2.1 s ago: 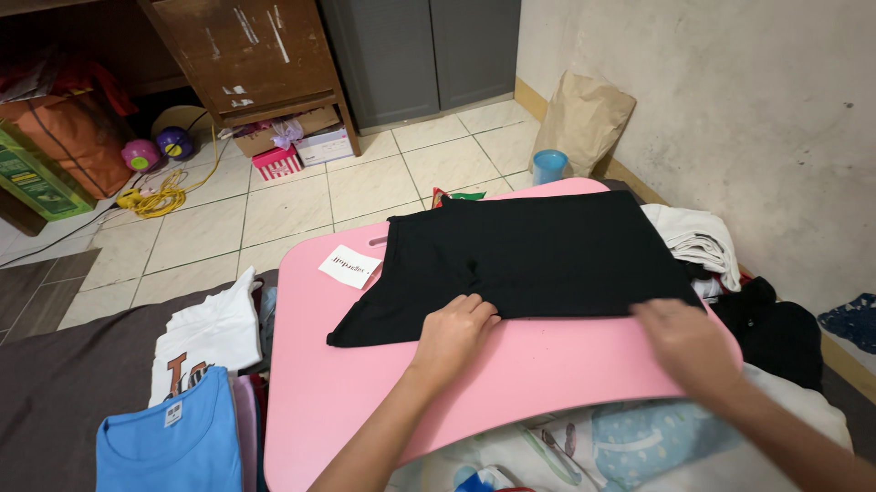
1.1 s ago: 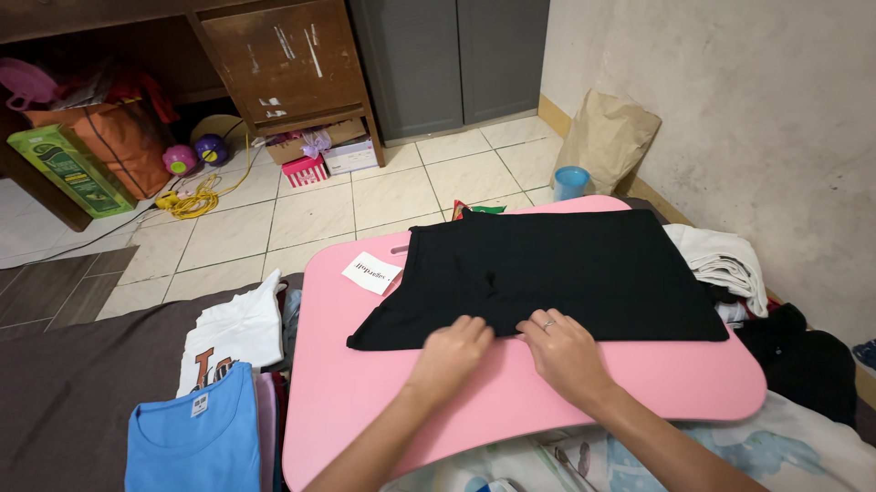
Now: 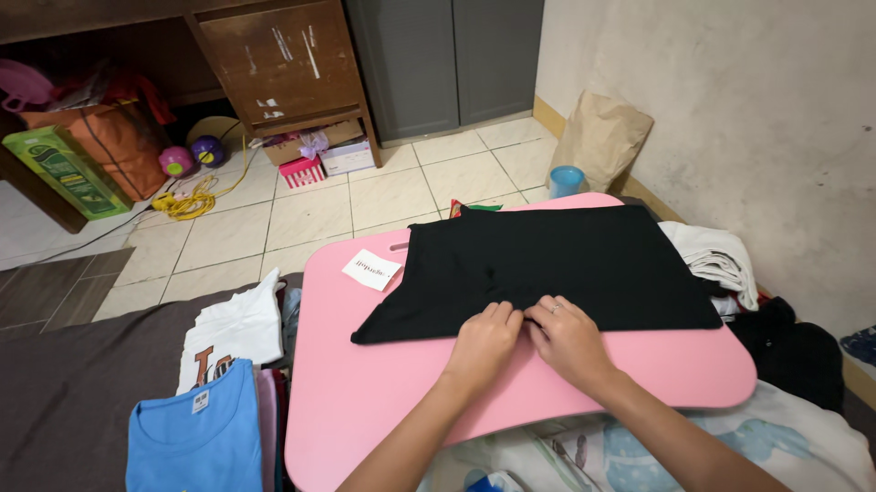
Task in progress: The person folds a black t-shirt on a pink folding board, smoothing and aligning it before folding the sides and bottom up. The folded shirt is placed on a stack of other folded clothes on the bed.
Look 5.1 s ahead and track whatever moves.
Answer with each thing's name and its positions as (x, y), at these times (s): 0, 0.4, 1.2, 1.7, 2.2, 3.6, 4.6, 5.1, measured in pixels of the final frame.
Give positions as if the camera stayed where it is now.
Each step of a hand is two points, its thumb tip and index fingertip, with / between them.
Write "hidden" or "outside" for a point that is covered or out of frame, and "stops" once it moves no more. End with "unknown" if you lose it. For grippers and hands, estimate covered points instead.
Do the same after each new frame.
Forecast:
black t-shirt with white tag: (542, 273) (544, 271) (539, 273) (537, 270) (534, 272) (529, 277) (524, 283) (524, 284)
left hand: (509, 336)/(515, 326) (516, 327)/(511, 325) (513, 330)/(509, 325) (515, 326)/(509, 326) (509, 332)/(505, 330) (353, 357)/(359, 349) (499, 312)/(487, 298) (500, 306)/(490, 303)
right hand: (530, 327)/(528, 319) (613, 330)/(611, 319) (529, 337)/(525, 322) (700, 327)/(690, 309) (528, 331)/(524, 321) (678, 337)/(668, 314) (575, 309)/(573, 286) (532, 308)/(536, 300)

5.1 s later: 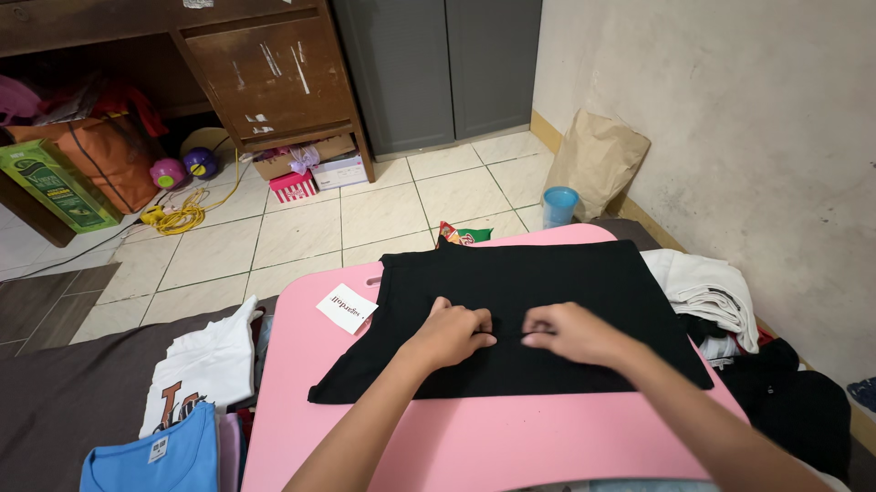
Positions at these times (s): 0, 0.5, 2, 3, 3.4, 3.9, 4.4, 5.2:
left hand: (492, 342)/(482, 337) (469, 344)/(481, 321) (437, 322)/(424, 297) (434, 328)/(414, 298) (422, 332)/(407, 302) (442, 357)/(430, 321) (380, 383)/(362, 340) (389, 385)/(361, 339)
right hand: (526, 344)/(531, 335) (652, 329)/(659, 314) (482, 331)/(484, 311) (450, 334)/(449, 302) (451, 335)/(450, 301) (453, 333)/(452, 300) (438, 340)/(442, 300) (571, 365)/(577, 321)

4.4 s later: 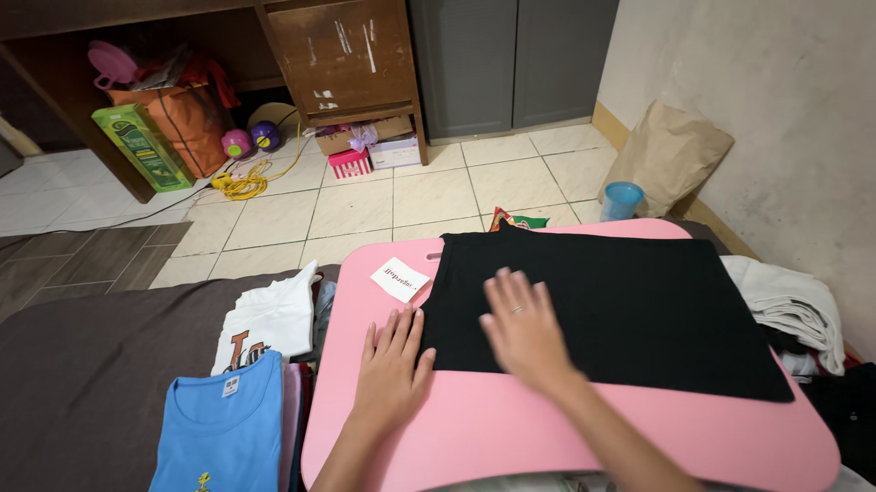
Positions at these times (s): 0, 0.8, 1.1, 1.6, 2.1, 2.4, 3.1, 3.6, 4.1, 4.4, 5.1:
left hand: (431, 354)/(416, 311) (438, 357)/(415, 310) (428, 348)/(411, 307) (576, 382)/(567, 340) (442, 382)/(441, 343) (467, 375)/(474, 348) (542, 367)/(538, 365) (541, 361)/(534, 360) (413, 365)/(422, 350) (376, 384)/(387, 374) (564, 365)/(564, 329)
right hand: (489, 319)/(496, 282) (621, 361)/(632, 319) (713, 363)/(729, 322) (609, 367)/(615, 326) (711, 384)/(722, 340) (608, 389)/(595, 366) (562, 373)/(560, 363) (745, 391)/(733, 369) (766, 394)/(765, 375) (769, 400)/(761, 380) (576, 367)/(581, 328)

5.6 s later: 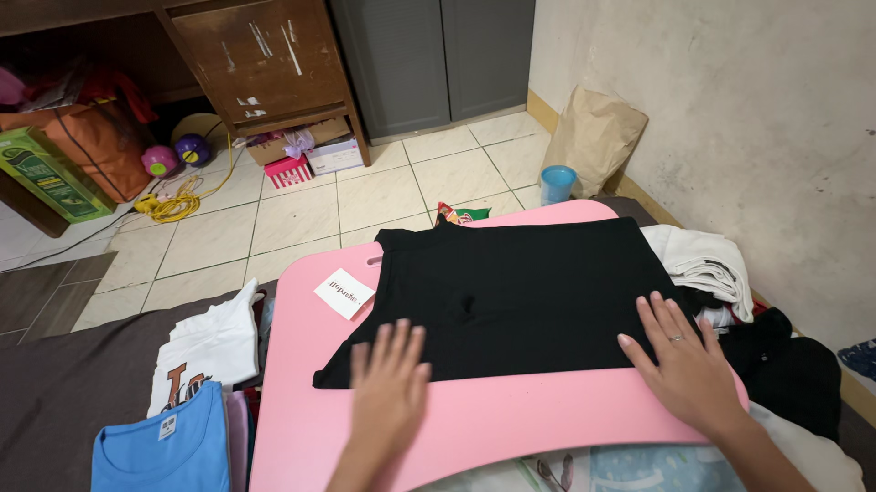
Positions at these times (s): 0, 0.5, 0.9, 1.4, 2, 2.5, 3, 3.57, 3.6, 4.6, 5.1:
black t-shirt with white tag: (516, 298) (516, 298) (516, 303) (514, 304) (516, 306) (516, 306) (512, 331) (515, 336) (514, 337) (517, 353) (512, 351)
left hand: (423, 368)/(417, 329) (489, 321)/(492, 308) (502, 331)/(496, 319) (488, 328)/(485, 305) (506, 371)/(501, 329) (397, 376)/(385, 339) (425, 333)/(415, 302) (490, 294)/(475, 263) (494, 293)/(475, 262) (430, 302)/(393, 276) (482, 304)/(468, 269)
right hand: (629, 347)/(648, 299) (547, 322)/(545, 300) (517, 330)/(522, 314) (662, 322)/(667, 306) (580, 345)/(592, 295) (623, 351)/(638, 303) (444, 360)/(429, 327) (496, 307)/(494, 270) (498, 306)/(498, 269) (595, 294)/(610, 253) (529, 313)/(528, 273)

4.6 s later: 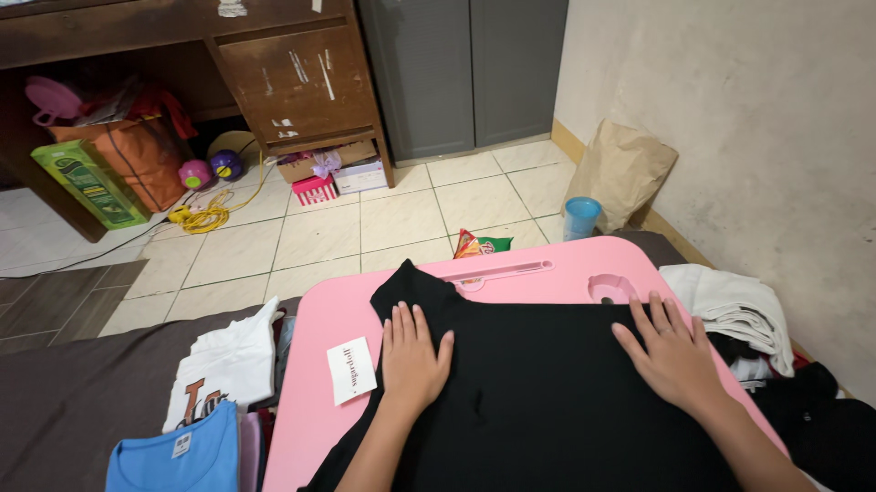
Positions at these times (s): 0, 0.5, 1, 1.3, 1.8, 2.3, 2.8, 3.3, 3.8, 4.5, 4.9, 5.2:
left hand: (449, 334)/(413, 306) (502, 340)/(488, 302) (411, 284)/(390, 274) (394, 279)/(381, 280) (490, 324)/(480, 297) (457, 319)/(418, 281) (527, 356)/(514, 315) (513, 317)/(506, 299) (511, 314)/(503, 302) (530, 311)/(524, 305) (493, 314)/(482, 303) (504, 328)/(500, 315)
right hand: (619, 335)/(635, 293) (550, 352)/(550, 309) (613, 332)/(619, 292) (612, 333)/(620, 293) (613, 334)/(621, 294) (614, 333)/(620, 293) (550, 358)/(554, 314) (568, 313)/(569, 288) (546, 319)/(555, 308) (534, 315)/(532, 299) (600, 313)/(609, 304) (597, 325)/(603, 302)

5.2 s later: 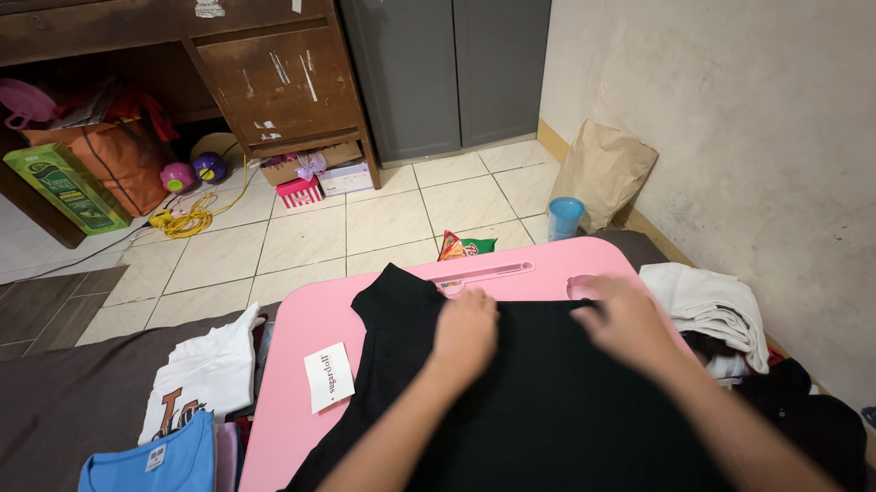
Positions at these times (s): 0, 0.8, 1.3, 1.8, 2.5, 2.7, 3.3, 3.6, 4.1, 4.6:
left hand: (491, 321)/(487, 309) (434, 340)/(435, 306) (480, 342)/(478, 309) (452, 344)/(445, 308) (482, 343)/(470, 309) (481, 347)/(467, 311) (506, 326)/(492, 294) (504, 327)/(489, 293) (453, 308)/(428, 274) (494, 302)/(492, 292)
right hand: (582, 317)/(588, 294) (607, 332)/(619, 293) (556, 338)/(563, 309) (559, 338)/(569, 297) (489, 354)/(490, 317) (539, 336)/(549, 298) (534, 329)/(541, 294) (551, 324)/(567, 286) (587, 304)/(598, 270) (502, 307)/(507, 290)

